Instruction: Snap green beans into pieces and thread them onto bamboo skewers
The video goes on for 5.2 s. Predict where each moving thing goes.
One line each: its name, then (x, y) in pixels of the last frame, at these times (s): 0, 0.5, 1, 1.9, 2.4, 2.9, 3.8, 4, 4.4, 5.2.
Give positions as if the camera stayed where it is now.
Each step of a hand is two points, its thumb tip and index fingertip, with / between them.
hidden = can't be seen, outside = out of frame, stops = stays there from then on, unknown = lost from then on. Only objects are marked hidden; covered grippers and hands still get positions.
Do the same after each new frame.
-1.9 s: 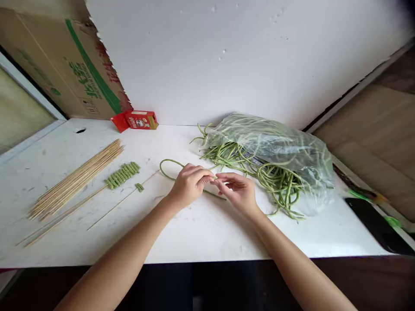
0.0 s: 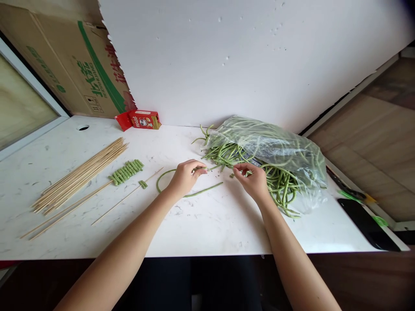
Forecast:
long green bean: (158, 184) (160, 185) (160, 184) (161, 184) (166, 183) (167, 181) (165, 182) (170, 181) (169, 184) (167, 184)
left hand: (207, 170)/(207, 168) (216, 196)/(213, 189) (213, 180)/(213, 180) (217, 180)/(219, 180) (219, 182)/(221, 181) (218, 180)/(218, 176) (222, 190)/(220, 169) (216, 186)/(216, 161) (209, 190)/(216, 158) (210, 171)/(212, 171)
right hand: (234, 169)/(234, 169) (237, 173)/(234, 172) (227, 176)/(224, 174) (221, 177)/(220, 183) (222, 178)/(221, 187) (233, 171)/(233, 171) (219, 182)/(219, 180) (225, 177)/(221, 177) (209, 192)/(209, 181) (217, 173)/(217, 169)

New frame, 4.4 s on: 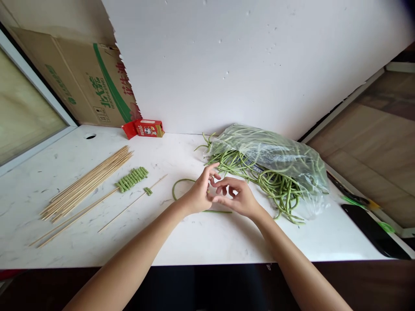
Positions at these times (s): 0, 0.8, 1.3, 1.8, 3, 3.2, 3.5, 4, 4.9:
long green bean: (174, 191) (172, 190) (174, 190) (185, 211) (183, 211) (181, 210) (180, 210) (181, 211) (187, 210)
short green bean piece: hidden hidden hidden hidden hidden (223, 176) (218, 183) (214, 192) (214, 192)
left hand: (213, 196)/(219, 165) (213, 178)/(216, 177) (214, 179)/(216, 177) (213, 178)/(213, 181) (210, 179)/(212, 184) (208, 174)/(209, 180) (202, 169)/(208, 170) (210, 177)/(209, 170) (213, 177)/(212, 177)
right hand: (213, 198)/(213, 188) (221, 179)/(220, 175) (219, 179)/(218, 178) (217, 181)/(215, 182) (216, 182)/(213, 186) (222, 176)/(218, 182) (212, 184)/(211, 180) (211, 184)/(210, 174) (215, 180)/(213, 177)

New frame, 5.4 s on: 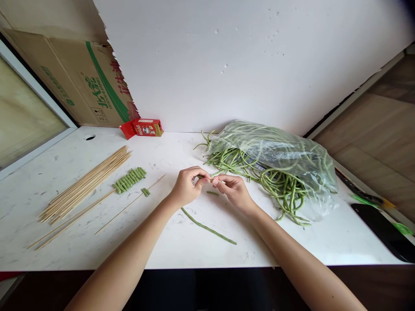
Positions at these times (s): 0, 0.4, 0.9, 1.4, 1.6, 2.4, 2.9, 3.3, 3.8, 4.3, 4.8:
short green bean piece: hidden (217, 176) (210, 193) (211, 191) stops
left hand: (207, 178)/(209, 181) (205, 172)/(205, 173) (202, 171)/(203, 171) (204, 172)/(204, 173) (204, 172)/(205, 172) (209, 174)/(209, 173) (211, 179)/(215, 178) (210, 179)/(213, 181) (204, 172)/(205, 172) (205, 173)/(207, 172) (213, 182)/(213, 178)
right hand: (214, 181)/(211, 184) (219, 180)/(215, 178) (208, 200)/(208, 195) (214, 194)/(212, 193) (212, 191)/(211, 189) (219, 173)/(217, 176) (215, 179)/(214, 180) (214, 180)/(212, 186) (207, 193)/(206, 189) (207, 192)/(209, 185) (211, 180)/(209, 183)

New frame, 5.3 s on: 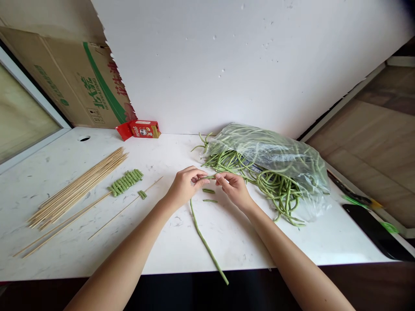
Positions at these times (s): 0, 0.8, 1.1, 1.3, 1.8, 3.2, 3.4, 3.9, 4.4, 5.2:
short green bean piece: hidden hidden hidden hidden hidden (209, 201) (208, 202) (206, 192) stops
left hand: (209, 181)/(209, 176) (210, 181)/(211, 180) (213, 181)/(213, 180) (213, 181)/(211, 180) (212, 181)/(211, 181) (203, 173)/(201, 171) (203, 173)/(201, 172) (203, 174)/(202, 172) (210, 184)/(209, 176) (209, 180)/(210, 178)
right hand: (216, 175)/(215, 183) (213, 180)/(212, 181) (214, 179)/(212, 183) (213, 179)/(211, 183) (215, 180)/(213, 188) (214, 209)/(211, 202) (214, 204)/(211, 203) (210, 192)/(210, 188) (209, 183)/(207, 184) (216, 177)/(213, 176)

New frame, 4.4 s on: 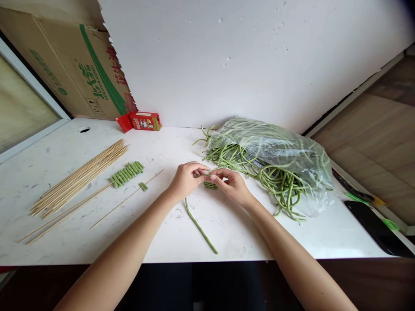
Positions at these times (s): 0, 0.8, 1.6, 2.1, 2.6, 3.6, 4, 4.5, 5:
long green bean: (189, 212) (196, 209) (193, 208) (192, 208) (187, 203) (182, 204) (183, 207) (189, 201) (185, 202)
short green bean piece: hidden hidden hidden hidden (217, 177) (210, 188) stops
left hand: (212, 177)/(211, 170) (211, 173)/(212, 171) (216, 176)/(215, 176) (216, 178)/(217, 178) (205, 166)/(206, 166) (204, 166)/(204, 166) (213, 177)/(211, 170) (214, 176)/(212, 169) (212, 174)/(212, 172)
right hand: (211, 176)/(209, 177) (218, 171)/(215, 170) (218, 174)/(216, 180) (218, 176)/(217, 183) (215, 179)/(213, 177) (211, 183)/(211, 172) (213, 173)/(212, 179) (219, 170)/(218, 173) (217, 175)/(216, 173)

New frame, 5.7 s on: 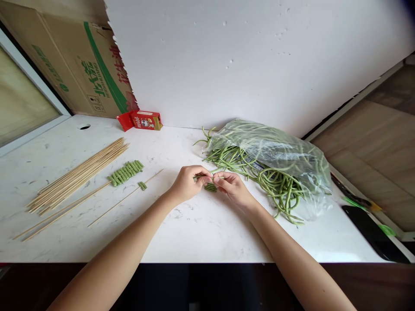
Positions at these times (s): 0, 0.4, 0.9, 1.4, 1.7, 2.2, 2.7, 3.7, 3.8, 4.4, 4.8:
long green bean: (197, 177) (190, 172) (189, 170) (192, 172) (199, 176) (197, 174) (197, 175) (192, 173) (191, 172) (186, 170) (187, 170)
short green bean piece: hidden (222, 174) (210, 192) (211, 193) (211, 193) (211, 193) (211, 193) (211, 193) (211, 193) hidden hidden
short green bean piece: hidden hidden hidden hidden hidden hidden hidden (220, 177) (226, 175) (209, 192) (208, 194)
left hand: (212, 177)/(211, 179) (203, 170)/(203, 171) (202, 168)/(202, 167) (205, 170)/(206, 169) (209, 175)/(215, 173) (210, 172)/(211, 170) (211, 174)/(212, 174) (208, 173)/(209, 177) (206, 170)/(207, 173) (203, 165)/(202, 165) (203, 166)/(203, 165)
right hand: (215, 178)/(212, 183) (222, 173)/(219, 176) (206, 195)/(205, 191) (211, 182)/(210, 184) (213, 176)/(211, 177) (220, 170)/(219, 172) (215, 175)/(214, 175) (224, 175)/(224, 186) (230, 173)/(225, 179) (206, 194)/(203, 194) (207, 196)/(210, 196)

